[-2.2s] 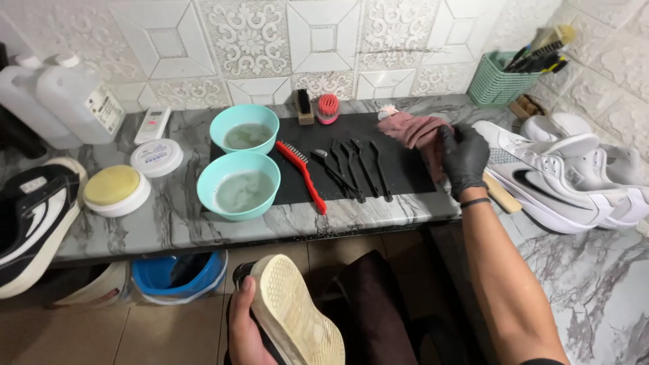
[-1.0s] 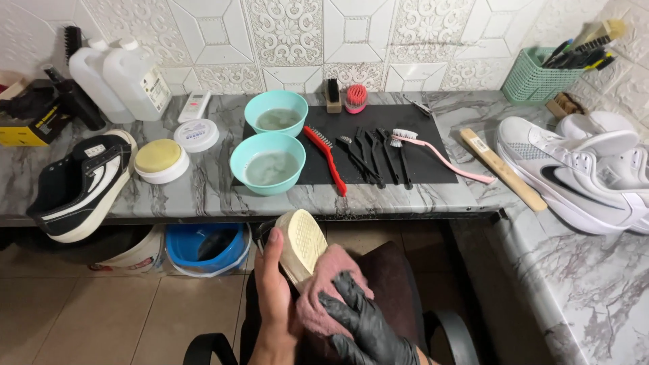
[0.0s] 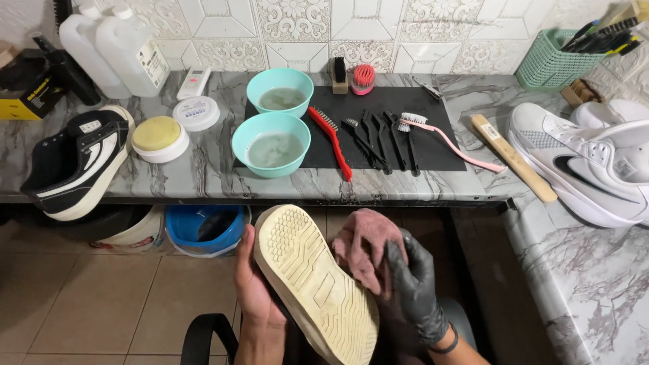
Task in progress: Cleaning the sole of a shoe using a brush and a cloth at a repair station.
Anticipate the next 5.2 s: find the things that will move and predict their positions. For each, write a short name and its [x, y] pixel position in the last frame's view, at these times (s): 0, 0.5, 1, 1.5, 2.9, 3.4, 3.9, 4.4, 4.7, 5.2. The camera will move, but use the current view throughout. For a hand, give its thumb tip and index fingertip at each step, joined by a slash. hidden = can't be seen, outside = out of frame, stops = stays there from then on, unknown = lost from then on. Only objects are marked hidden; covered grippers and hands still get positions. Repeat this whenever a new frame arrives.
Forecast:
black sneaker with cream sole: [314, 286] [299, 278] [309, 282] [307, 265] [325, 283] [327, 281] [327, 284] [323, 281] [321, 282] [311, 275]
pink cloth: [365, 248] [344, 269] [462, 136] [463, 146] stops
small black brush with pale bristles: [365, 144] [365, 144] [365, 144] [354, 127] [354, 219] [359, 239] [366, 251] [353, 270] [350, 260] [346, 277]
left hand: [245, 230]/[280, 211] [227, 232]/[260, 211] [224, 235]/[271, 213] [261, 239]/[276, 220] [274, 235]/[307, 219] [280, 239]/[298, 229] [287, 242]/[300, 222] [288, 251]/[285, 218] [284, 251]/[277, 221] [275, 249]/[268, 217]
right hand: [392, 242]/[378, 236] [369, 299]/[360, 277] [450, 147]/[462, 124] [359, 145]/[359, 128] [349, 193]/[384, 204] [352, 213]/[383, 227] [368, 218]/[396, 235] [347, 237]/[372, 261] [350, 228]/[374, 252] [339, 246]/[333, 244]

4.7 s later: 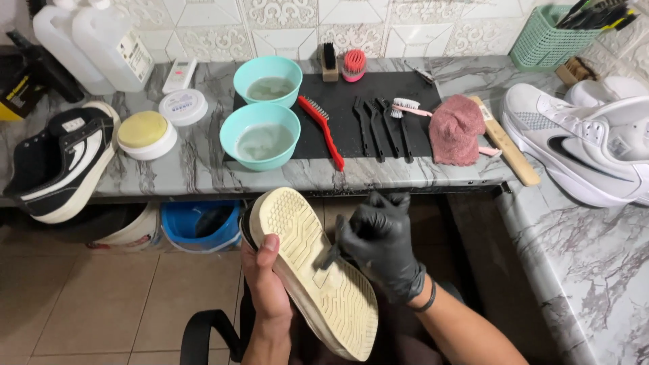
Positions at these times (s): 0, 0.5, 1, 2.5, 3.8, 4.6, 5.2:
black sneaker with cream sole: [312, 271] [302, 264] [294, 269] [277, 257] [304, 273] [295, 271] [288, 263]
small black brush with pale bristles: [336, 249] [334, 266] [383, 152] hidden [346, 133] stops
small black detail brush: [374, 130] [374, 130] [374, 130] [281, 125] [320, 263] [317, 277] [374, 118]
left hand: [273, 241]/[266, 212] [264, 240]/[257, 208] [258, 247]/[253, 220] [231, 233]/[234, 216] [250, 230]/[272, 211] [250, 243]/[256, 215] [248, 245]/[246, 229]
right hand: [339, 216]/[364, 240] [329, 234]/[323, 233] [387, 146]/[390, 151] [289, 133]/[274, 141] [328, 265]/[323, 259] [324, 275]/[318, 273] [373, 117]/[372, 104]

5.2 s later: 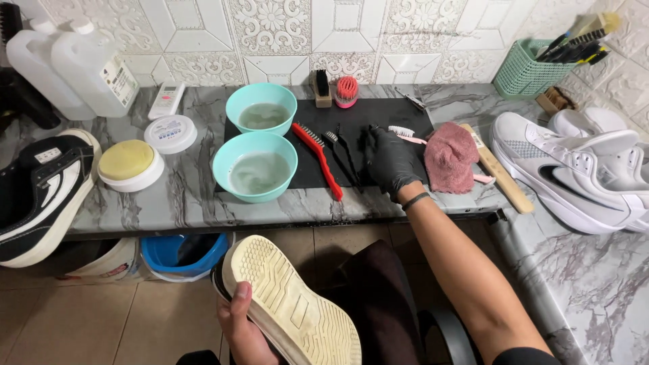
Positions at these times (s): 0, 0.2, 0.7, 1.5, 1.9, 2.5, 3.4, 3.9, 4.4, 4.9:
black sneaker with cream sole: [289, 304] [284, 300] [292, 306] [297, 326] [299, 327] [258, 329] [306, 331] [307, 328] [300, 324] [296, 328]
small black detail brush: [371, 147] [369, 164] stops
small black detail brush: [381, 145] [380, 141] [281, 164] [340, 316] [337, 323] [324, 329] [341, 306] [333, 329] [331, 330] [330, 325]
left hand: [246, 287]/[242, 267] [243, 286]/[236, 263] [233, 277]/[253, 254] [248, 297]/[245, 262] [257, 298]/[251, 262] [262, 355]/[207, 322] [252, 298]/[258, 263] [258, 290]/[259, 254] [257, 296]/[250, 259] [246, 298]/[243, 263]
right hand: [368, 144]/[367, 131] [377, 146]/[387, 147] [287, 156]/[287, 162] [335, 310]/[330, 319] [331, 312]/[327, 321] [321, 318]/[321, 321] [340, 298]/[338, 301] [330, 319]/[326, 311] [331, 323]/[323, 315] [330, 316]/[323, 308]

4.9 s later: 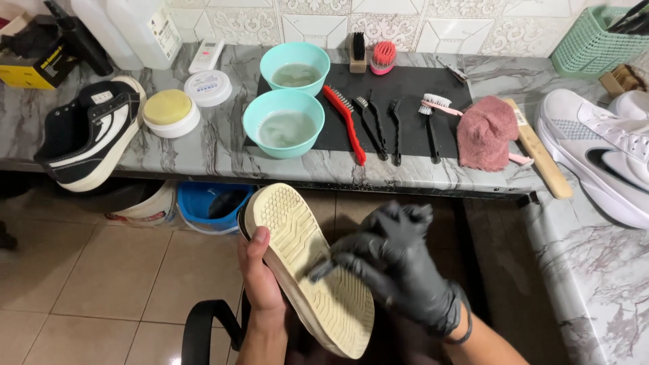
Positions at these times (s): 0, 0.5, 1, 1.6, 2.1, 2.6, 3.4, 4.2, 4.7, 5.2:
black sneaker with cream sole: [306, 270] [287, 262] [307, 273] [315, 274] [323, 273] [321, 274] [312, 271] [321, 273] [328, 271] [343, 280]
small black detail brush: [336, 262] [350, 245] [358, 246] [340, 255] [333, 262] [348, 256] [363, 242] [344, 247] [353, 240] [356, 233]
left hand: [263, 234]/[264, 207] [254, 267]/[239, 225] [243, 237]/[270, 210] [254, 217]/[268, 190] [269, 215]/[288, 196] [272, 219]/[288, 203] [266, 225]/[278, 209] [280, 224]/[289, 205] [289, 218]/[305, 207] [325, 210]/[351, 206]
right hand: [337, 255]/[332, 249] [351, 240]/[352, 248] [361, 241]/[369, 244] [345, 243]/[340, 253] [329, 256]/[329, 257] [349, 254]/[348, 251] [364, 239]/[371, 246] [340, 219]/[372, 245] [346, 219]/[367, 235] [329, 227]/[352, 229]

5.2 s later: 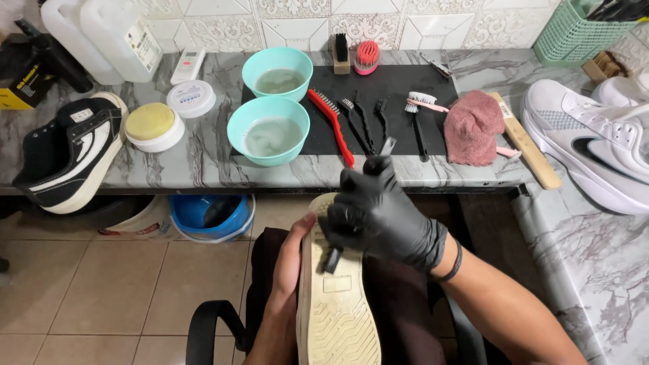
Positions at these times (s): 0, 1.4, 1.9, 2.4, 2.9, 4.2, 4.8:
black sneaker with cream sole: [337, 286] [313, 274] [310, 268] [314, 266] [305, 251] [309, 254] [333, 343]
pink cloth: [474, 128] [474, 128] [474, 128] [524, 98] [335, 283] [338, 271] [300, 255]
small black detail brush: [342, 243] [371, 235] [394, 125] stops
left hand: [314, 217]/[340, 211] [266, 233]/[280, 214] [271, 232]/[274, 210] [274, 225]/[281, 205] [289, 235]/[286, 206] [294, 245]/[303, 214] [333, 238]/[349, 198]
right hand: [317, 236]/[341, 236] [360, 210]/[377, 222] [434, 114]/[446, 98] [564, 84]/[573, 71] [335, 316]/[324, 281] [351, 314]/[341, 273] [328, 282]/[320, 251]

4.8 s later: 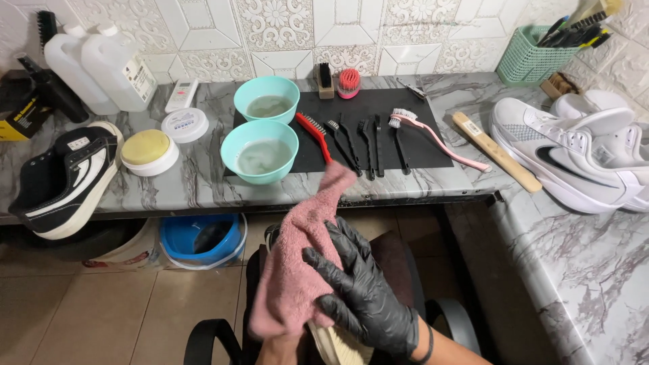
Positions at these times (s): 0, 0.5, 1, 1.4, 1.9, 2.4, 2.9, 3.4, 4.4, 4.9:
black sneaker with cream sole: [330, 340] [316, 292] [301, 263] [302, 254] [299, 249] [281, 253] [291, 270] [328, 289] [333, 293] [336, 299]
pink cloth: [296, 259] [425, 194] [442, 138] stops
small black detail brush: [368, 148] [368, 148] [368, 148] [367, 139] [287, 95] [272, 108] [314, 162] [337, 237] [335, 245] [341, 231]
left hand: [326, 240]/[339, 204] [262, 251]/[292, 234] [286, 241]/[292, 233] [289, 237]/[296, 232] [286, 235]/[295, 228] [268, 242]/[262, 230] [252, 242]/[269, 244] [293, 246]/[308, 237] [309, 244]/[317, 255] [310, 247]/[318, 262]
right hand: [323, 282]/[315, 253] [458, 168]/[458, 153] [369, 134]/[371, 131] [370, 143]/[381, 140] [307, 98]/[302, 102] [287, 108]/[282, 106] [322, 159]/[324, 158] [325, 205]/[353, 210] [324, 213]/[349, 217] [330, 197]/[362, 212]

